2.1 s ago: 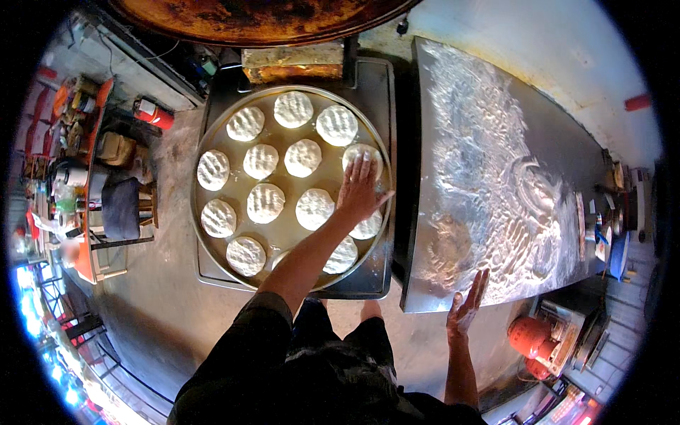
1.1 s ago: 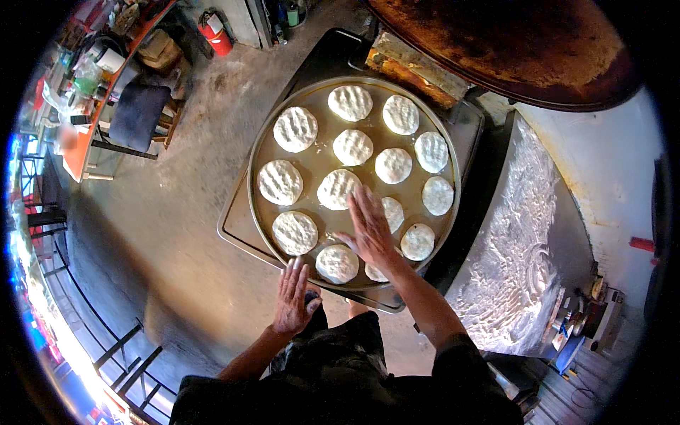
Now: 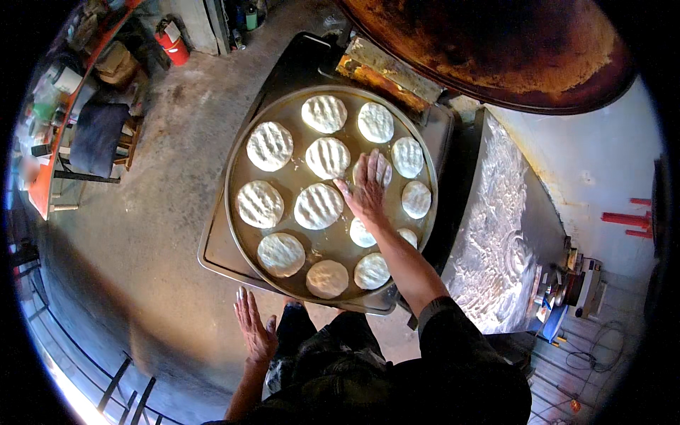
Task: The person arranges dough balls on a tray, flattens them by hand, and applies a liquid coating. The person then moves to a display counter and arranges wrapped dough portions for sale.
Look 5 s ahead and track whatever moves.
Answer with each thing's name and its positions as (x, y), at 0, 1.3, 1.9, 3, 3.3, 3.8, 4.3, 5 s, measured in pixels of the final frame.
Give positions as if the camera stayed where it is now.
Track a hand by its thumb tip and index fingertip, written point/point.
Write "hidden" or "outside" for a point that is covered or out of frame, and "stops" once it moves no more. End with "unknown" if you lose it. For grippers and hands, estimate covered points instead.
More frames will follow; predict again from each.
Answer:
right hand: (337, 179)/(366, 153) (287, 123)/(314, 95) (337, 124)/(369, 106) (382, 187)/(412, 168) (382, 197)/(409, 177) (371, 249)/(401, 225) (360, 284)/(388, 252) (375, 255)/(401, 227)

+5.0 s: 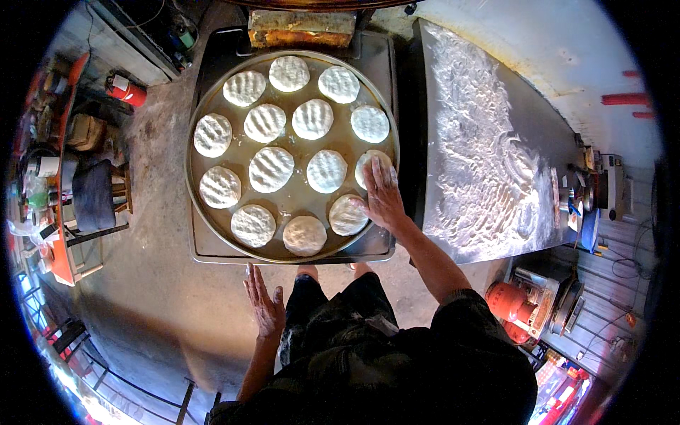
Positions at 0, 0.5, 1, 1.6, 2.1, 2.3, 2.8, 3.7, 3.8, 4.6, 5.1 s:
round metal dough press with wooden handle: hidden hidden hidden hidden (600, 180) (600, 180) (588, 173) (598, 180) (598, 185) (529, 178) (544, 164)
left hand: (281, 286)/(256, 266) (332, 275)/(314, 244) (468, 248)/(476, 227) (532, 254)/(541, 241) (557, 216)/(560, 203) (557, 211)/(556, 200) (550, 242)/(550, 239) (533, 258)/(533, 254) (526, 270)/(524, 268) (440, 348)/(432, 354) (376, 317)/(365, 321)
right hand: (352, 200)/(368, 164) (420, 230)/(449, 207) (515, 281)/(506, 265) (552, 279)/(544, 273) (594, 229)/(589, 225) (598, 202)/(593, 200) (587, 168)/(589, 171) (603, 179)/(601, 173) (605, 181)/(600, 178) (530, 167)/(535, 164) (546, 138)/(550, 133)

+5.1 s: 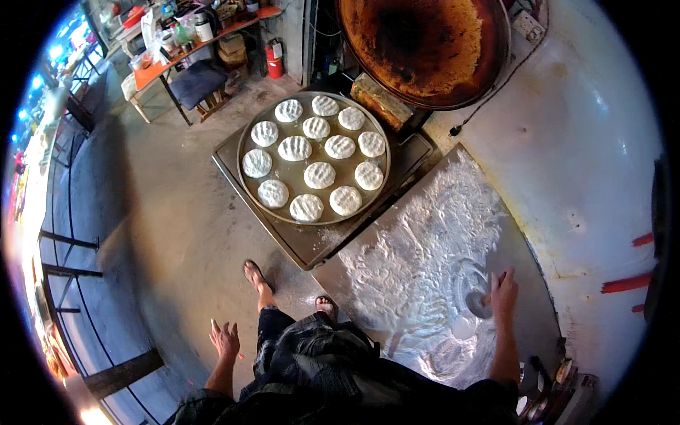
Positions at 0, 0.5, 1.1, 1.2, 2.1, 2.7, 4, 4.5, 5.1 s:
round metal dough press with wooden handle: (480, 303) (345, 153) (340, 145) (338, 144) (356, 118) (361, 114) (395, 150) (447, 274) (366, 133)
left hand: (236, 327)/(228, 324) (181, 228)/(179, 225) (168, 238)/(167, 239) (172, 236)/(171, 238) (174, 234)/(173, 236) (184, 227)/(183, 229) (185, 238)/(184, 241) (201, 198)/(200, 199) (180, 216)/(179, 219)
right hand: (495, 277)/(503, 273) (360, 150)/(369, 146) (353, 140)/(359, 137) (351, 141)/(357, 138) (367, 110)/(375, 108) (377, 103)/(384, 102) (425, 154)/(435, 155) (466, 275)/(474, 281) (381, 131)/(389, 131)

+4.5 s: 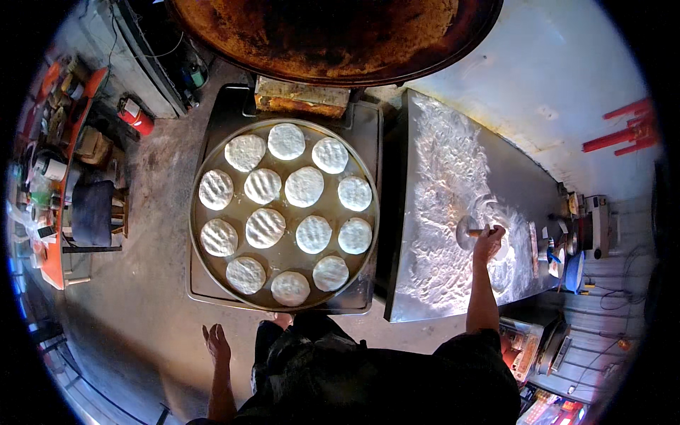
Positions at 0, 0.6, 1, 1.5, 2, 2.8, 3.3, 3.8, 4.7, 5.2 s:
round metal dough press with wooden handle: (471, 233) (330, 157) (332, 154) (356, 191) (358, 188) (431, 226) (353, 237) (355, 233) (347, 264) (327, 273)
left hand: (220, 329)/(217, 327) (221, 358)/(220, 357) (232, 363)/(232, 364) (218, 357)/(216, 356) (221, 356)/(220, 355) (216, 334)/(214, 331) (221, 354)/(220, 352) (219, 351)/(218, 349) (218, 342)/(216, 338) (218, 359)/(218, 357)
right hand: (486, 225)/(494, 226) (342, 144)/(350, 138) (341, 135)/(350, 129) (366, 179)/(375, 175) (376, 173)/(387, 170) (449, 226)/(457, 224) (366, 228)/(375, 225) (375, 223)/(385, 221) (364, 261)/(373, 256) (334, 271)/(340, 267)

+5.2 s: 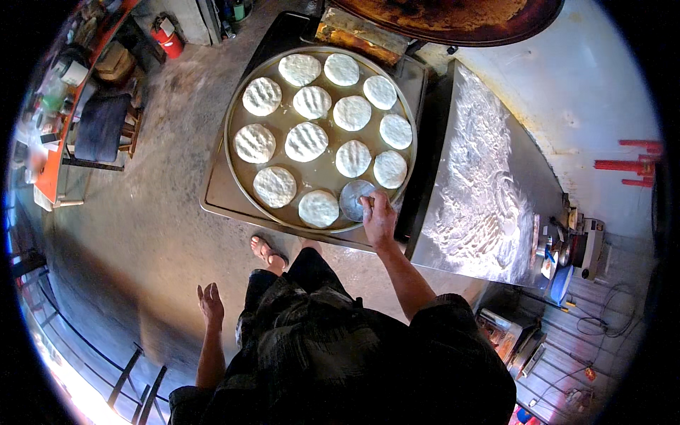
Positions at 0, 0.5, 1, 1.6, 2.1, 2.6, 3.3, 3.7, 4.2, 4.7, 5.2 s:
round metal dough press with wooden handle: (358, 201) (361, 196) (315, 207) (458, 214) (404, 197) (271, 187) (251, 145) (256, 103) (284, 87) (305, 107) (304, 122)
left hand: (214, 286)/(212, 285) (215, 284)/(213, 280) (213, 290)/(210, 288) (216, 290)/(212, 289) (225, 270)/(222, 267) (226, 312)/(226, 312) (215, 306)/(215, 306) (222, 310)/(223, 311) (225, 304)/(225, 305) (226, 302)/(223, 301) (234, 288)/(230, 291)
right hand: (365, 200)/(373, 196) (375, 195)/(383, 191) (320, 203)/(327, 195) (477, 212)/(485, 216) (424, 196)/(428, 192) (277, 180)/(280, 171) (253, 130)/(258, 121) (264, 85)/(272, 77) (297, 74)/(307, 67) (310, 91)/(316, 87) (437, 110)/(443, 110)

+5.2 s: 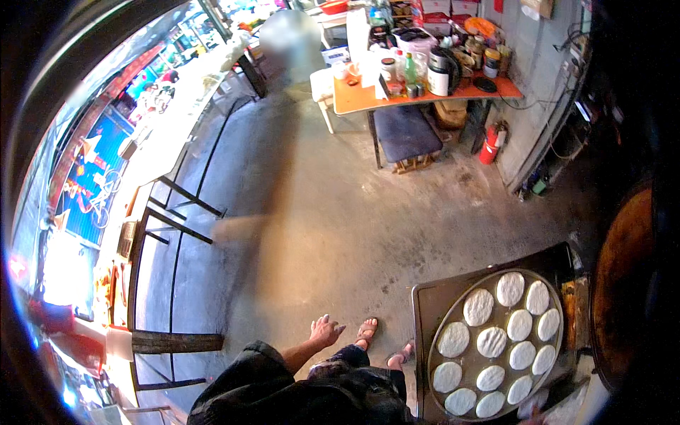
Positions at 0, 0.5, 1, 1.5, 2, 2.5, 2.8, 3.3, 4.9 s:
round metal dough press with wooden handle: (506, 326) (495, 336) (483, 346) (494, 332) (492, 362) (523, 338) (533, 347) outside outside
large round hinged griddle lid: (627, 287) (627, 287) (627, 287) (627, 287) (627, 287) (627, 287) (627, 287) hidden (510, 383)
left hand: (345, 329)/(338, 324) (374, 314)/(370, 307) (326, 322)/(322, 318) (316, 324)/(312, 323) (335, 321)/(333, 318) (330, 324)/(327, 321) (353, 297)/(352, 288) unknown
right hand: (550, 397)/(552, 400) (530, 408)/(534, 410) (492, 350)/(500, 350) (504, 333)/(512, 335) (500, 363)/(506, 364) (533, 334)/(540, 335) (544, 354)/(550, 356) outside outside

